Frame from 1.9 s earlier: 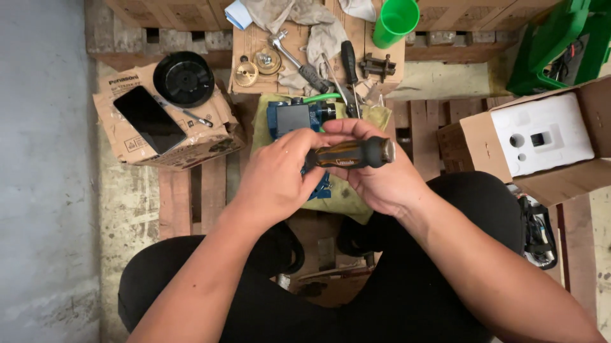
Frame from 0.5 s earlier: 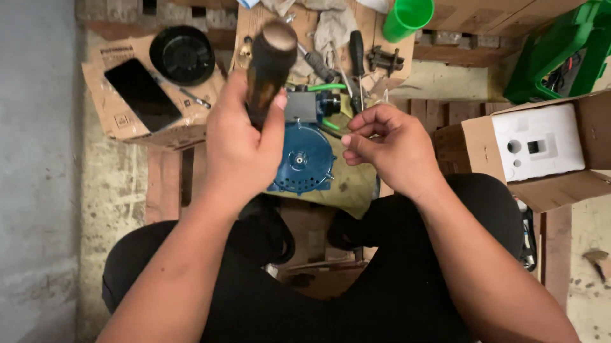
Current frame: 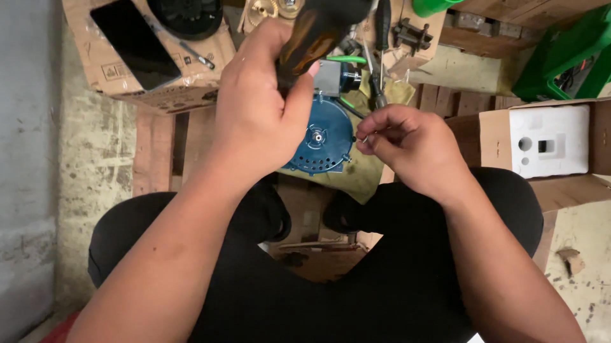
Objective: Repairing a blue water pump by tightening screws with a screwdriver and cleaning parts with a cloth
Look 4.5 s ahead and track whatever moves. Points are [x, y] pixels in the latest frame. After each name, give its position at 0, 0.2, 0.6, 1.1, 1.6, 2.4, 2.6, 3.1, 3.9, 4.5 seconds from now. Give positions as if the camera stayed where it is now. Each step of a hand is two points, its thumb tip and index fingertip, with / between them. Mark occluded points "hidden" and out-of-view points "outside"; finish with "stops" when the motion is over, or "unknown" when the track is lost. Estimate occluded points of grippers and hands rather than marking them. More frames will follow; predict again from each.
black and orange screwdriver: [307, 46] [312, 50] [318, 52] [320, 53] [380, 93] [449, 134] [436, 132] [425, 130] [391, 146] [382, 140]
small silver screw: [363, 140] [360, 135] [354, 137] [353, 135] [352, 137] [351, 139] [351, 139] [351, 139] hidden hidden
left hand: [304, 66]/[300, 56] [309, 70]/[299, 63] [306, 79]/[301, 67] [307, 80]/[303, 65] [336, 124]/[340, 102] [308, 121]/[329, 120] [316, 111]/[329, 118] [323, 117]/[323, 125] [346, 139]/[364, 131] [362, 145]/[370, 135]
right hand: [369, 138]/[364, 134] [368, 136]/[364, 126] [364, 139]/[356, 122] [364, 138]/[355, 124] [389, 129]/[406, 88] [472, 146]/[494, 100] [456, 144]/[477, 106] [445, 142]/[462, 103] [392, 167]/[400, 126] [392, 166]/[383, 121]

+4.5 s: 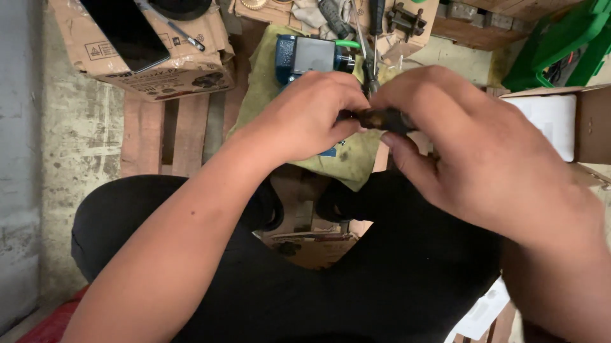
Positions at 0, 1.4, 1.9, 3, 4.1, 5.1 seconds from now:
black and orange screwdriver: [380, 119] [373, 126] [369, 118] [375, 130] [372, 127] [369, 131]
left hand: [359, 127]/[367, 117] [361, 130]/[358, 129] [362, 126]/[361, 120] [331, 142]/[343, 110] [330, 157]/[337, 118] [329, 157]/[339, 114]
right hand: [391, 141]/[382, 95] [391, 159]/[378, 106] [391, 140]/[385, 91] [379, 141]/[411, 120] [371, 140]/[420, 119] [393, 146]/[416, 116]

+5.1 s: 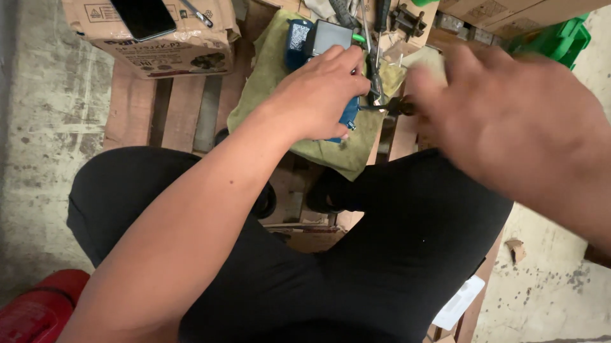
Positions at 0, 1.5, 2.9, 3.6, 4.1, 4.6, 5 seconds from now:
black and orange screwdriver: [399, 106] [397, 110] [452, 99] [482, 96] [474, 77] [465, 84] [453, 91]
small silver screw: hidden hidden hidden [322, 124] [309, 130] [310, 130] [314, 131]
left hand: [345, 136]/[358, 95] [337, 145]/[351, 102] [315, 84]/[338, 86] [316, 130]/[327, 126] [305, 135]/[307, 128] [309, 133]/[307, 129] [312, 133]/[310, 129]
right hand: [421, 120]/[446, 92] [441, 122]/[439, 112] [451, 110]/[479, 85] [510, 93]/[518, 68] [522, 71]/[517, 43] [518, 75]/[512, 49] [501, 81]/[498, 55]

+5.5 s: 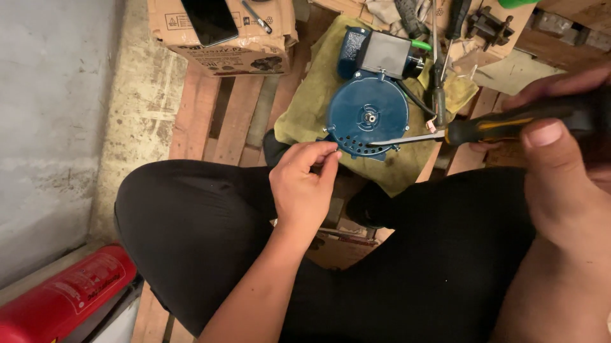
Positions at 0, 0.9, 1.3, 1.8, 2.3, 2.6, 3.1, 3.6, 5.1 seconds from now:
black and orange screwdriver: [492, 128] [478, 134] [482, 133] [481, 134] [481, 133] [479, 134] [479, 134] [442, 143] [365, 152]
right hand: [538, 123]/[556, 90] [495, 133]/[536, 97] [498, 135]/[540, 98] [502, 133]/[542, 97] [501, 133]/[541, 97] [501, 133]/[540, 97] [500, 132]/[537, 97] [435, 154]/[477, 113] [348, 169]/[376, 132]

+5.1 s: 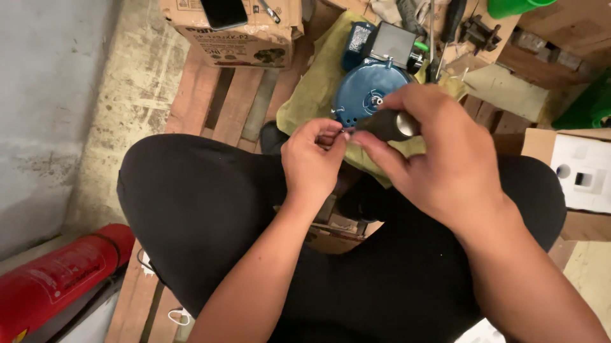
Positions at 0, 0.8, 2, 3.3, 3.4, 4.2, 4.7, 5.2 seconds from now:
black and orange screwdriver: [377, 126] [353, 122] [323, 137] [355, 131] [356, 131] [365, 129] [355, 128] [355, 133]
left hand: [342, 135]/[341, 129] [352, 131]/[351, 113] [319, 138]/[323, 114] [335, 136]/[333, 136] stops
right hand: [360, 142]/[388, 107] [378, 151]/[348, 109] [350, 132]/[392, 110] [358, 150]/[390, 117] [336, 150]/[385, 125] [376, 148]/[391, 106] [365, 140]/[390, 114] [370, 142]/[393, 121]

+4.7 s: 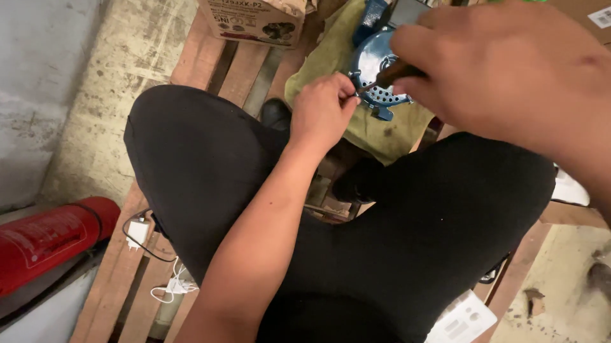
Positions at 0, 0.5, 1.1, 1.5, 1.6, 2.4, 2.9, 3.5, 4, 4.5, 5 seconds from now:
black and orange screwdriver: [393, 73] [389, 81] [404, 78] [393, 84] [399, 81] [396, 70] [381, 87] [387, 82] [372, 95] [391, 86] [395, 90]
right hand: [403, 84]/[428, 60] [404, 90]/[429, 68] [388, 88]/[449, 70] [406, 97]/[439, 76] [395, 92]/[450, 83] [391, 87]/[421, 64] [426, 88]/[427, 89] [416, 82]/[435, 82] [421, 97]/[406, 99] [399, 70]/[438, 83] [423, 86]/[441, 90]

